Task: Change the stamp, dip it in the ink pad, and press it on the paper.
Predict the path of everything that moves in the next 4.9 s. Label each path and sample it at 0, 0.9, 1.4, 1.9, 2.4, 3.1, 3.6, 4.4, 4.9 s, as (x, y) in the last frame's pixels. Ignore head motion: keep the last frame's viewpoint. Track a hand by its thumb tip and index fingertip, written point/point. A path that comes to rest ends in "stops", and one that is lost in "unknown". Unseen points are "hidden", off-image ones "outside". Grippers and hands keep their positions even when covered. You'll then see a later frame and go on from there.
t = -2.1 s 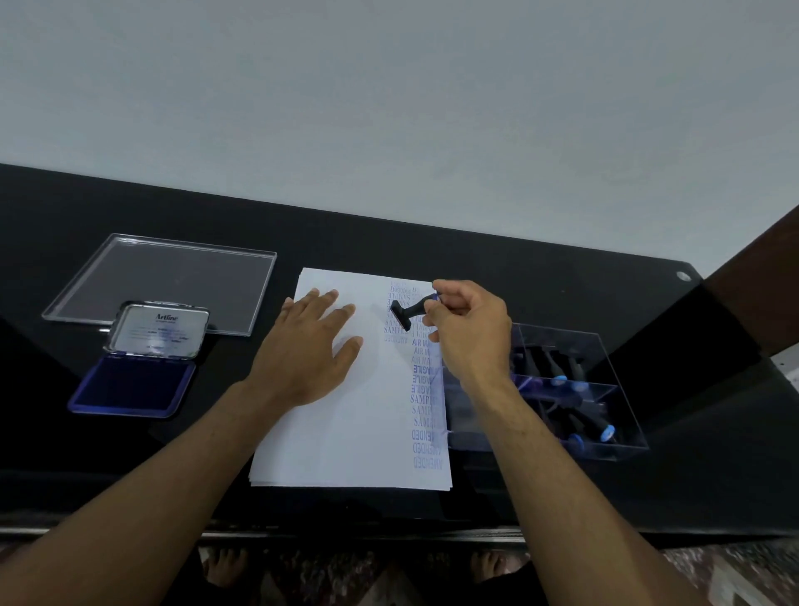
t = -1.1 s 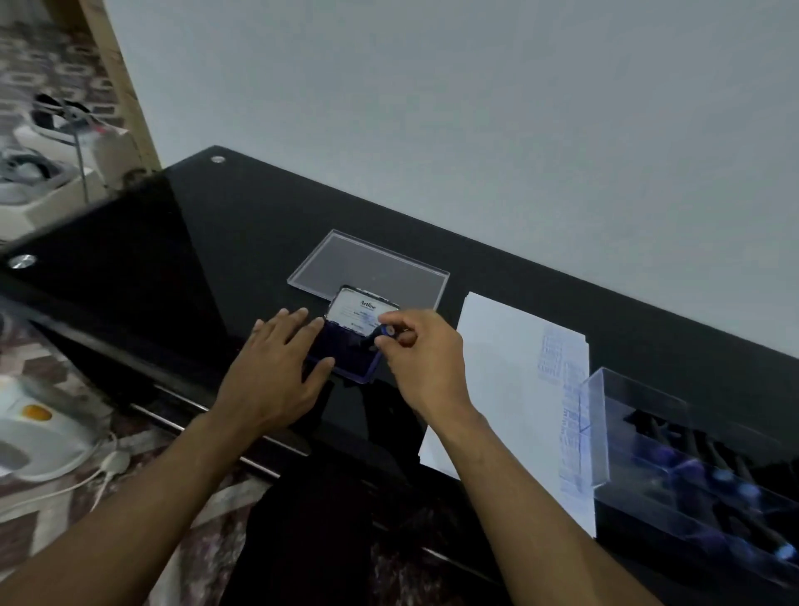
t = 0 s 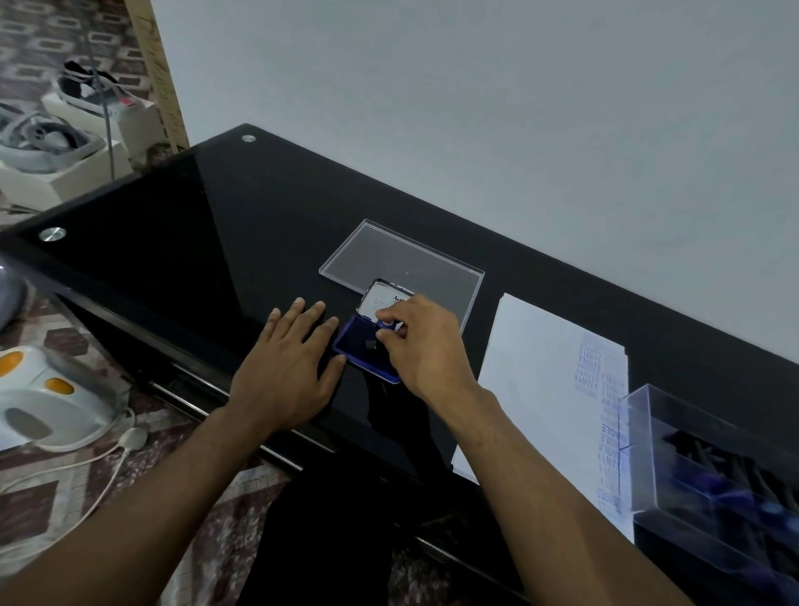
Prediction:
black stamp with dark blue cap: (381, 334) (381, 336) (380, 336) (436, 336) (589, 385) (631, 395) (612, 392) (602, 391) (602, 390)
left hand: (343, 354)/(332, 318) (343, 354)/(331, 319) (344, 353)/(332, 317) (367, 346)/(353, 306) (524, 389)/(515, 344) (570, 390)/(562, 350) (566, 388)/(552, 357) stops
right hand: (382, 327)/(377, 310) (383, 330)/(378, 316) (384, 327)/(380, 313) (439, 332)/(441, 310) (599, 377)/(598, 362) (641, 388)/(639, 371) (619, 381)/(616, 371) (604, 382)/(604, 373) (609, 381)/(609, 369)

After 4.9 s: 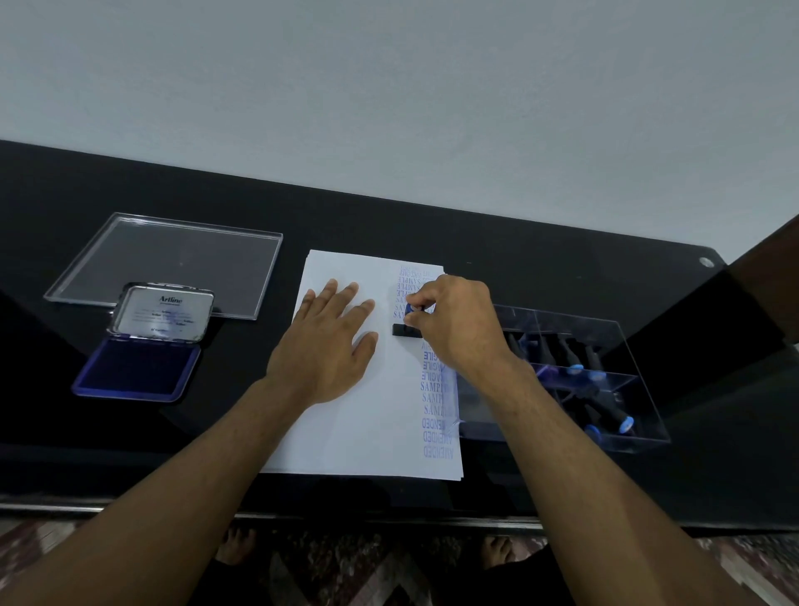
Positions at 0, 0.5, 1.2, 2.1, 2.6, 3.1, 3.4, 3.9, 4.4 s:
black stamp with dark blue cap: (409, 320) (410, 319) (410, 319) (434, 303) (435, 303) (433, 304) (388, 309) (212, 344) (102, 353)
left hand: (373, 331)/(367, 300) (373, 332)/(368, 300) (373, 331)/(367, 300) (371, 333)/(367, 301) (371, 332)/(368, 300) (372, 328)/(366, 292) (318, 338)/(308, 295) (133, 389)/(117, 340) (64, 405)/(46, 355)
right hand: (411, 309)/(412, 296) (410, 310)/(412, 298) (410, 310)/(411, 300) (451, 290)/(454, 279) (452, 293)/(455, 278) (451, 295)/(452, 281) (408, 297)/(409, 279) (223, 333)/(222, 312) (108, 342)/(104, 320)

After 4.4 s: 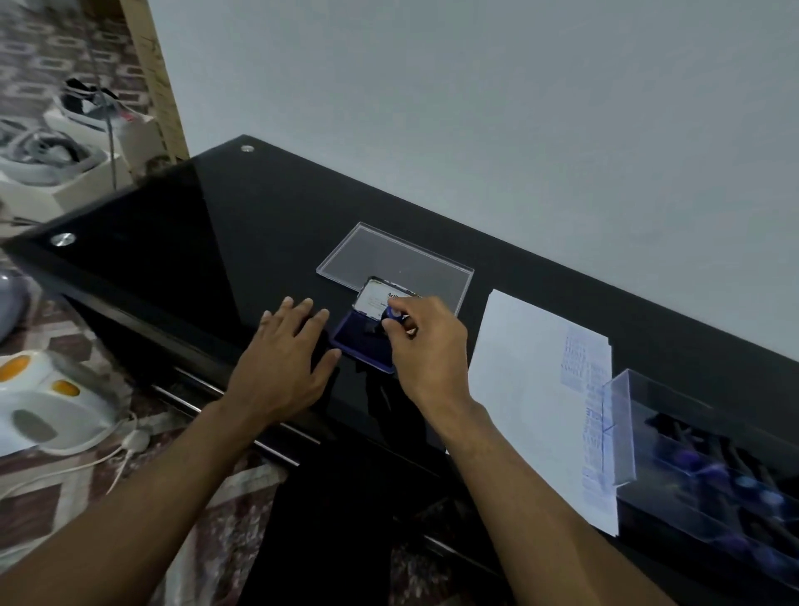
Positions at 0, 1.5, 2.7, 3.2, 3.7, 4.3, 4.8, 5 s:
black stamp with dark blue cap: (383, 322) (372, 327) (372, 327) (417, 329) (548, 380) (618, 391) (598, 380) (592, 381)
left hand: (336, 349)/(320, 311) (336, 347)/(323, 316) (336, 348)/(323, 316) (372, 342)/(358, 302) (490, 373)/(481, 329) (555, 387)/(542, 345) (551, 374)/(540, 337) (547, 374)/(536, 343)
right hand: (391, 316)/(390, 301) (377, 320)/(374, 310) (377, 320)/(374, 312) (419, 326)/(423, 305) (555, 373)/(558, 355) (626, 386)/(630, 373) (606, 373)/(609, 360) (598, 373)/(600, 361)

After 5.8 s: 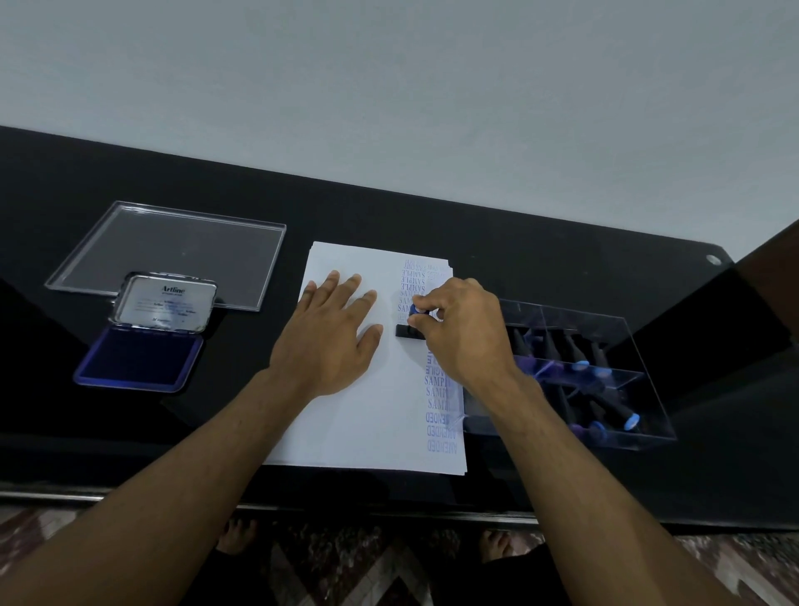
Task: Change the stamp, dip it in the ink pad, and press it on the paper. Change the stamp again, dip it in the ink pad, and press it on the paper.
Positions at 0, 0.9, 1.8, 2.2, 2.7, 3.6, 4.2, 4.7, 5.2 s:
black stamp with dark blue cap: (412, 321) (412, 321) (412, 321) (413, 321) (415, 318) (450, 312) (517, 318) (489, 335) (485, 334)
left hand: (376, 323)/(368, 290) (377, 325)/(368, 292) (377, 324)/(368, 292) (377, 324)/(368, 291) (378, 324)/(369, 290) (376, 325)/(370, 291) (448, 344)/(442, 305) (446, 351)/(438, 315) (449, 350)/(437, 316)
right hand: (416, 308)/(416, 303) (417, 306)/(418, 309) (420, 308)/(418, 312) (421, 307)/(416, 310) (422, 308)/(418, 302) (470, 302)/(474, 291) (525, 327)/(535, 320) (505, 337)/(500, 338) (505, 337)/(495, 352)

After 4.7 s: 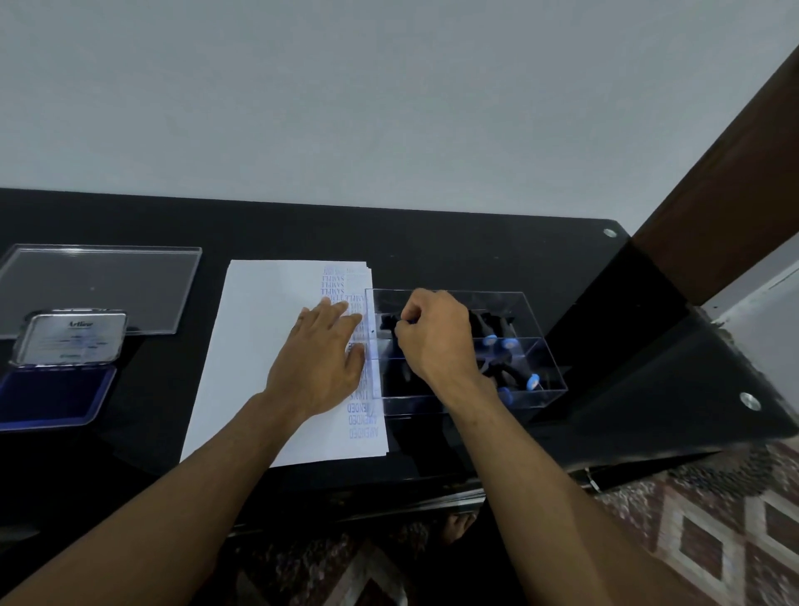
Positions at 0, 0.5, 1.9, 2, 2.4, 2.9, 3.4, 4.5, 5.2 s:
black stamp with light blue cap: (518, 374) (518, 374) hidden hidden (516, 366) (443, 343) (188, 366) (16, 380) (15, 384)
left hand: (365, 345)/(356, 313) (366, 343)/(356, 315) (461, 366)/(460, 337) (462, 366)/(460, 336) (462, 366)/(459, 338) (378, 362)/(366, 326) (109, 411)/(94, 368) outside outside
right hand: (412, 323)/(406, 324) (413, 323)/(405, 338) (515, 372)/(512, 387) (515, 371)/(510, 385) (509, 365)/(511, 351) (441, 344)/(438, 337) (185, 376)/(174, 352) outside outside

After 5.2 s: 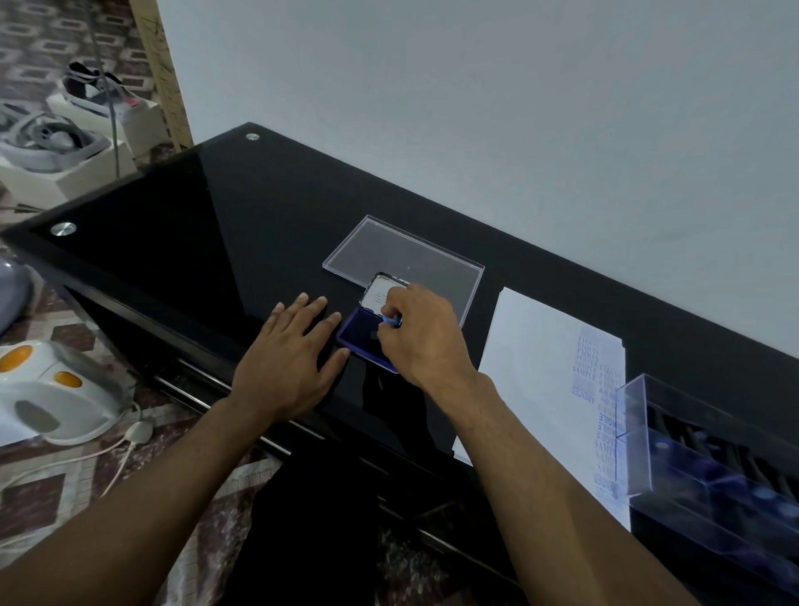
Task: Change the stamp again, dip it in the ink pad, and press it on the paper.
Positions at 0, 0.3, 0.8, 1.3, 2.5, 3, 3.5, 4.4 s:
black stamp with light blue cap: (385, 326) (384, 326) (384, 327) (385, 326) (496, 363) (618, 396) (610, 391) (603, 398)
left hand: (345, 348)/(333, 314) (345, 348)/(334, 314) (341, 346)/(334, 314) (341, 346)/(333, 315) (446, 366)/(436, 326) (546, 398)/(533, 355) (557, 386)/(542, 350) (557, 385)/(542, 349)
right hand: (384, 320)/(386, 314) (382, 316)/(383, 309) (382, 321)/(385, 316) (385, 321)/(386, 318) (499, 360)/(498, 341) (630, 389)/(628, 379) (622, 382)/(617, 376) (606, 386)/(608, 372)

